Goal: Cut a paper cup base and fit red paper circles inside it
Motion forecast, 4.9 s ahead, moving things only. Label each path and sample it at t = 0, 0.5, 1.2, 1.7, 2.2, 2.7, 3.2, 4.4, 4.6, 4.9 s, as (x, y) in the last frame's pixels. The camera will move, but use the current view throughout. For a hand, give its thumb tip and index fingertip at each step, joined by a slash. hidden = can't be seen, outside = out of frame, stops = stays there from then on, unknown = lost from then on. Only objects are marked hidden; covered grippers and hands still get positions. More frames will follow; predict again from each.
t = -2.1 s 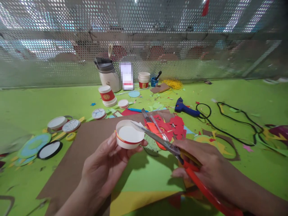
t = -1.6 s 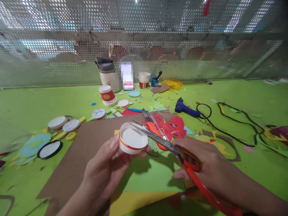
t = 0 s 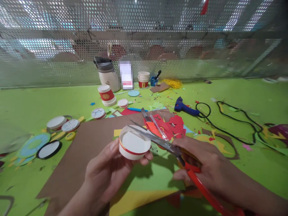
large scissors with red and yellow handles: (177, 152) (177, 152) (176, 150) (177, 152) (177, 148) (175, 146) (177, 149) stops
left hand: (122, 141)/(140, 139) (122, 139)/(139, 134) (124, 137)/(142, 135) (124, 139)/(141, 137) (124, 138)/(137, 131) (131, 144)/(140, 131) (125, 140)/(138, 131) (125, 137)/(142, 134) (123, 135)/(140, 136) (126, 134)/(141, 142)
right hand: (172, 173)/(169, 150) (173, 172)/(169, 151) (172, 173)/(169, 148) (173, 175)/(170, 152) (173, 167)/(170, 148) (171, 169)/(169, 144) (172, 170)/(172, 150) (172, 173)/(170, 150) stops

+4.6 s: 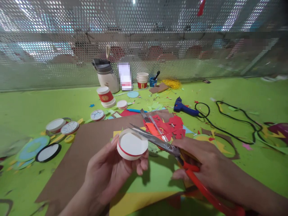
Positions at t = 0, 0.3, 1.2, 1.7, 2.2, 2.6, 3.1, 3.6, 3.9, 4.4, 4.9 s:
shallow white paper cup base with red rim: (133, 145) (134, 147) (133, 156) (132, 157) (132, 158) (131, 157) (129, 147) (130, 136) (132, 137) (143, 144) (142, 146)
large scissors with red and yellow handles: (176, 152) (175, 150) (179, 155) (181, 157) (182, 157) (181, 157) (175, 137) (167, 148) (163, 150) (167, 158) (167, 158)
left hand: (122, 137)/(139, 138) (125, 136)/(140, 144) (124, 141)/(144, 154) (124, 142)/(144, 157) (125, 143)/(142, 156) (124, 141)/(140, 158) (122, 139)/(139, 147) (125, 139)/(129, 130) (138, 144)/(135, 127) (154, 155)/(138, 135) (152, 162)/(140, 132)
right hand: (172, 173)/(169, 152) (172, 175)/(170, 150) (176, 181)/(172, 152) (178, 181)/(173, 152) (181, 183)/(174, 151) (180, 178)/(174, 151) (179, 147)/(176, 138) (175, 151)/(167, 146) (176, 154)/(165, 147) (163, 160)/(153, 148) (150, 164)/(153, 156)

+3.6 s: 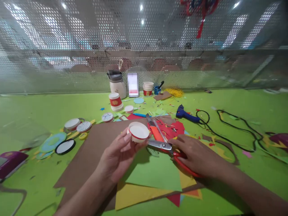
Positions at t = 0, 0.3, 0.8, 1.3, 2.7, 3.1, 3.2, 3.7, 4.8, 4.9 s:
shallow white paper cup base with red rim: (139, 132) (140, 133) (148, 140) (148, 141) (125, 124) (132, 127) (136, 129) (139, 131) (141, 130) (142, 130)
large scissors with red and yellow handles: (169, 149) (166, 151) (169, 155) (169, 155) (170, 151) (173, 142) (174, 140) (169, 142) stops
left hand: (135, 134)/(138, 127) (145, 138)/(142, 125) (158, 149)/(145, 133) (156, 154)/(147, 130) (122, 126)/(124, 122) (127, 127)/(132, 125) (131, 130)/(136, 124) (140, 136)/(138, 124) (141, 134)/(137, 123) (142, 134)/(138, 123)
right hand: (177, 152)/(170, 147) (178, 155)/(167, 148) (166, 154)/(157, 145) (154, 155)/(157, 151) (187, 161)/(169, 148) unknown

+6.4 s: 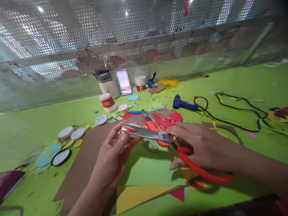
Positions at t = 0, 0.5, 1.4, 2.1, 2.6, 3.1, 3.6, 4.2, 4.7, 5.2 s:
shallow white paper cup base with red rim: (131, 130) (132, 130) (130, 130) (131, 130) (131, 131) (129, 130) (132, 132) (136, 142) stops
large scissors with red and yellow handles: (169, 139) (169, 140) (172, 139) (174, 141) (177, 124) (174, 127) (172, 130) (165, 133) (167, 135) (167, 136)
left hand: (128, 131)/(129, 123) (128, 131)/(129, 122) (126, 129)/(130, 122) (127, 131)/(128, 120) (123, 131)/(128, 123) (132, 133)/(124, 120) (127, 130)/(131, 125) (132, 136)/(142, 136) (134, 138)/(146, 140) (134, 138)/(145, 140)
right hand: (170, 170)/(169, 140) (170, 169)/(171, 143) (174, 167)/(169, 140) (173, 162)/(171, 144) (176, 139)/(172, 123) (172, 141)/(172, 128) (169, 143)/(170, 132) (168, 146)/(165, 135) (171, 145)/(165, 137) (172, 144)/(167, 138)

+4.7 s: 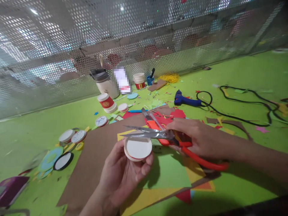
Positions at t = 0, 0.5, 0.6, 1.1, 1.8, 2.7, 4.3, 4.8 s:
shallow white paper cup base with red rim: (138, 148) (138, 147) (138, 147) (136, 150) (136, 153) (137, 157) (140, 169) (140, 173)
large scissors with red and yellow handles: (169, 135) (169, 135) (169, 135) (169, 136) (170, 138) (171, 139) (173, 142) (174, 143)
left hand: (133, 140)/(147, 142) (133, 140)/(146, 142) (133, 140)/(146, 141) (132, 140)/(147, 142) (131, 141)/(149, 146) (132, 142)/(150, 157) (136, 154)/(153, 167) (135, 153)/(151, 165)
right hand: (174, 145)/(167, 137) (176, 144)/(170, 138) (176, 143)/(170, 139) (179, 144)/(168, 137) (176, 143)/(166, 137) (182, 144)/(168, 139) (186, 143)/(174, 144) (184, 144)/(171, 143)

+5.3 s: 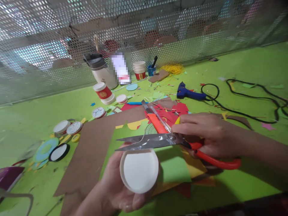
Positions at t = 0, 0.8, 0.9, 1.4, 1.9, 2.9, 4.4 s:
shallow white paper cup base with red rim: (140, 159) (140, 143) (140, 141) (133, 129) (130, 127) (135, 130) (130, 129)
large scissors with red and yellow handles: (176, 139) (182, 115) (180, 111) (181, 113) (179, 118) (179, 120) (177, 125)
right hand: (188, 139)/(173, 138) (179, 124)/(176, 118) (180, 123)/(178, 121) (186, 130)/(187, 136) (179, 132)/(170, 121) (176, 129)/(166, 116) (185, 143)/(177, 137)

